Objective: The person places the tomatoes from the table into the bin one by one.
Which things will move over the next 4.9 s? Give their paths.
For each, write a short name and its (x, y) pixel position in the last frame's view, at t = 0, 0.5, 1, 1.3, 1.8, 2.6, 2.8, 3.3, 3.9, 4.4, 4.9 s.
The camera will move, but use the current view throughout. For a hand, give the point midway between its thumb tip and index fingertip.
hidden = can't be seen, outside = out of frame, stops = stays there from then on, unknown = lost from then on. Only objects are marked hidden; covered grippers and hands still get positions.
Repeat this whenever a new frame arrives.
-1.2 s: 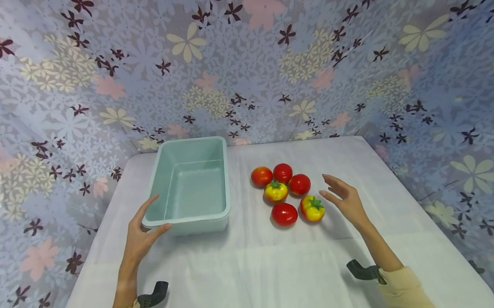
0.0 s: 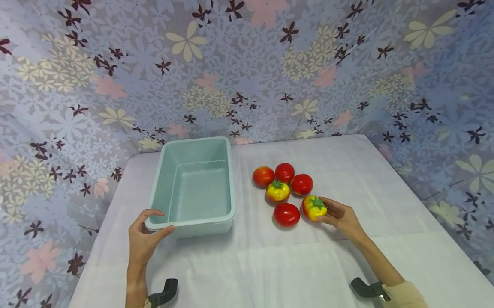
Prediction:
red and yellow tomato: (314, 208) (314, 208) (315, 206) (310, 199) (285, 177) (239, 168) (233, 171) (225, 178) (222, 211) stops
left hand: (176, 219) (182, 216) (182, 217) stops
right hand: (323, 206) (323, 206) (325, 204) (320, 196) (297, 177) (251, 166) (244, 168) (236, 176) (241, 179) (274, 181) (291, 189)

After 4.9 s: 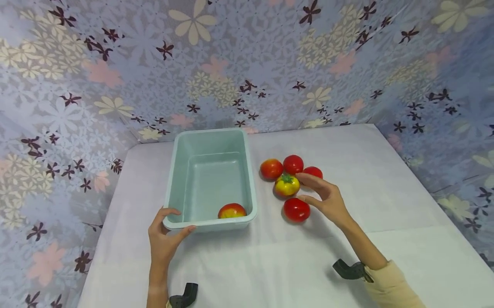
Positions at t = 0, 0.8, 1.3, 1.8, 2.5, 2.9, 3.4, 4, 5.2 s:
red and yellow tomato: (296, 210) (296, 210) (297, 211) (296, 211) (298, 208) (299, 203) (298, 194) (288, 180) (252, 160)
right hand: (304, 186) (303, 203) (303, 207) (303, 207) (304, 205) (305, 200) (305, 191) (294, 176) (259, 154)

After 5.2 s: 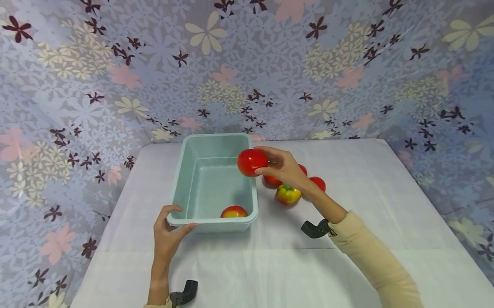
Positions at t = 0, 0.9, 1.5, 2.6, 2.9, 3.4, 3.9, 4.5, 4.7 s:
red and yellow tomato: (252, 163) (241, 170) (207, 215) stops
right hand: (262, 159) (251, 164) (261, 165) (296, 190) (293, 195) stops

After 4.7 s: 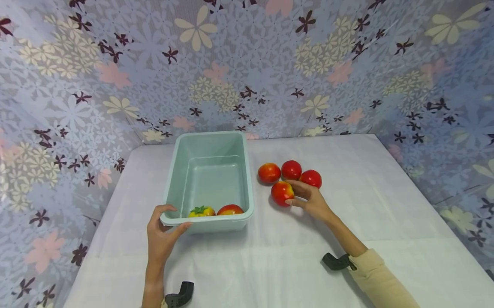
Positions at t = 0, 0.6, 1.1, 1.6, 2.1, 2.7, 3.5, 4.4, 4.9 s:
red and yellow tomato: (283, 193) (284, 183) (276, 169) (267, 166) (251, 167) (240, 172) (236, 172) (207, 172) (207, 172)
right hand: (291, 191) (295, 179) (287, 165) (276, 162) (262, 162) (251, 167) (247, 168) (256, 162) (267, 153)

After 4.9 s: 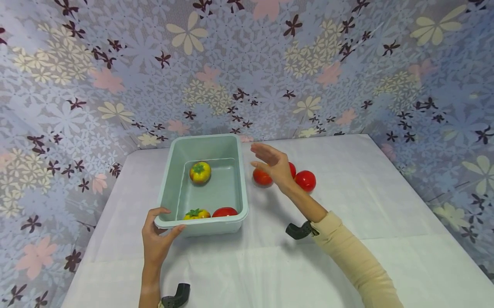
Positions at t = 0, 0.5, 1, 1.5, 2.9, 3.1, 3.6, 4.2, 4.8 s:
red and yellow tomato: (262, 177) (262, 177) (262, 177) (265, 171) (258, 159) (256, 157) (254, 149) (237, 156) (233, 158)
right hand: (260, 153) (272, 157) (272, 162) (272, 167) (267, 155) (265, 153) (264, 146) (248, 151) (242, 156)

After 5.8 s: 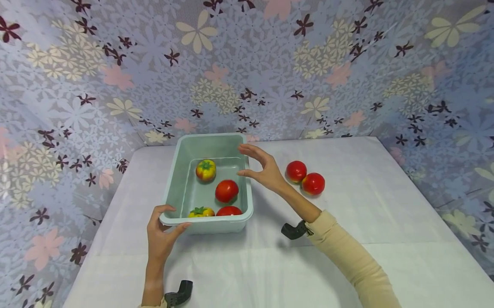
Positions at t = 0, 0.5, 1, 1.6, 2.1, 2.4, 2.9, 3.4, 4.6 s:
red and yellow tomato: (313, 184) (313, 184) (313, 184) (313, 184) (313, 184) (313, 184) (313, 184) (316, 177) (287, 153)
right hand: (247, 159) (257, 157) (282, 158) (310, 168) (319, 174) (318, 177) (319, 178) (321, 173) (294, 150)

